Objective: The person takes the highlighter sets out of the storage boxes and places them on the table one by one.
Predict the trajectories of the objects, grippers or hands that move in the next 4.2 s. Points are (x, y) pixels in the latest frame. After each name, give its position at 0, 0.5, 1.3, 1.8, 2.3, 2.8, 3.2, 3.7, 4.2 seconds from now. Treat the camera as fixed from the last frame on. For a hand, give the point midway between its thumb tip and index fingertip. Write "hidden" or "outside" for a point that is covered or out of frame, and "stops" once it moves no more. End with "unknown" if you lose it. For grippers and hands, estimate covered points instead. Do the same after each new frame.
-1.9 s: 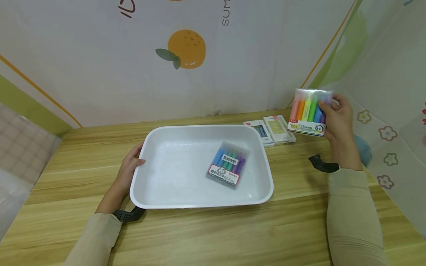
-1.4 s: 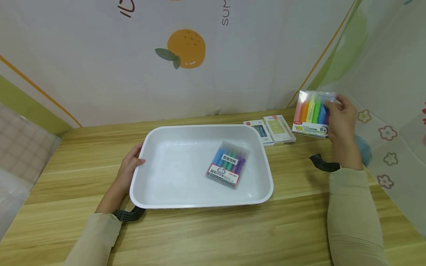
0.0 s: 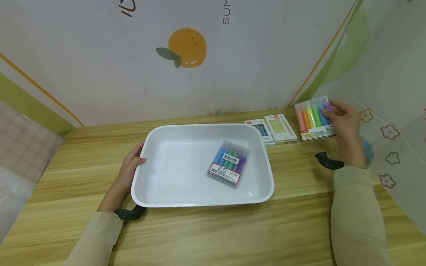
rainbow highlighter set: (315, 118) (312, 123) (307, 126) (304, 126) (303, 126) (303, 126) (300, 127) (298, 126) (296, 126)
left hand: (143, 149) (143, 150) (143, 150) (143, 150) (143, 150) (143, 150) (140, 152) (133, 157) (138, 160)
right hand: (322, 105) (318, 110) (316, 113) (312, 116) (309, 117) (307, 120) (306, 120) (304, 119) (300, 121)

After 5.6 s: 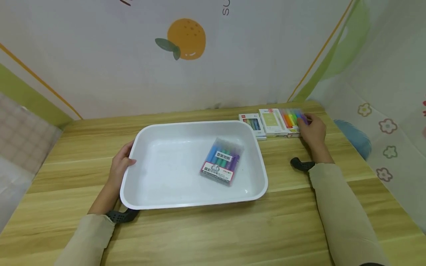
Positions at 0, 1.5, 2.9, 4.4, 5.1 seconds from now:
right hand: (301, 115) (270, 104) (224, 123) (217, 147) (218, 154)

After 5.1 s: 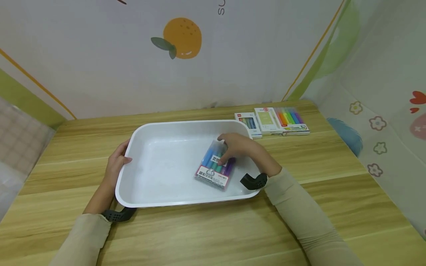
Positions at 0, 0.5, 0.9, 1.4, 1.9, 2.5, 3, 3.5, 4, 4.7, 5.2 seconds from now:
blue, green and purple highlighter set: (217, 163) (217, 168) (218, 168) (224, 168) (226, 169) (225, 171) (224, 161) (231, 141) (240, 126) (256, 112) (264, 111)
right hand: (214, 152) (214, 156) (212, 154) (216, 152) (218, 154) (220, 158) (222, 145) (233, 125) (245, 112) (260, 98) (268, 92)

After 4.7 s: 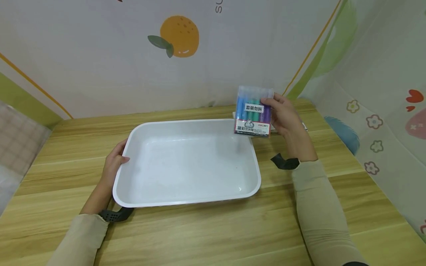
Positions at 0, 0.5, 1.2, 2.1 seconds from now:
blue, green and purple highlighter set: (254, 111) (262, 110) (266, 110) (264, 103)
right hand: (257, 97) (265, 91) (268, 104) (270, 90)

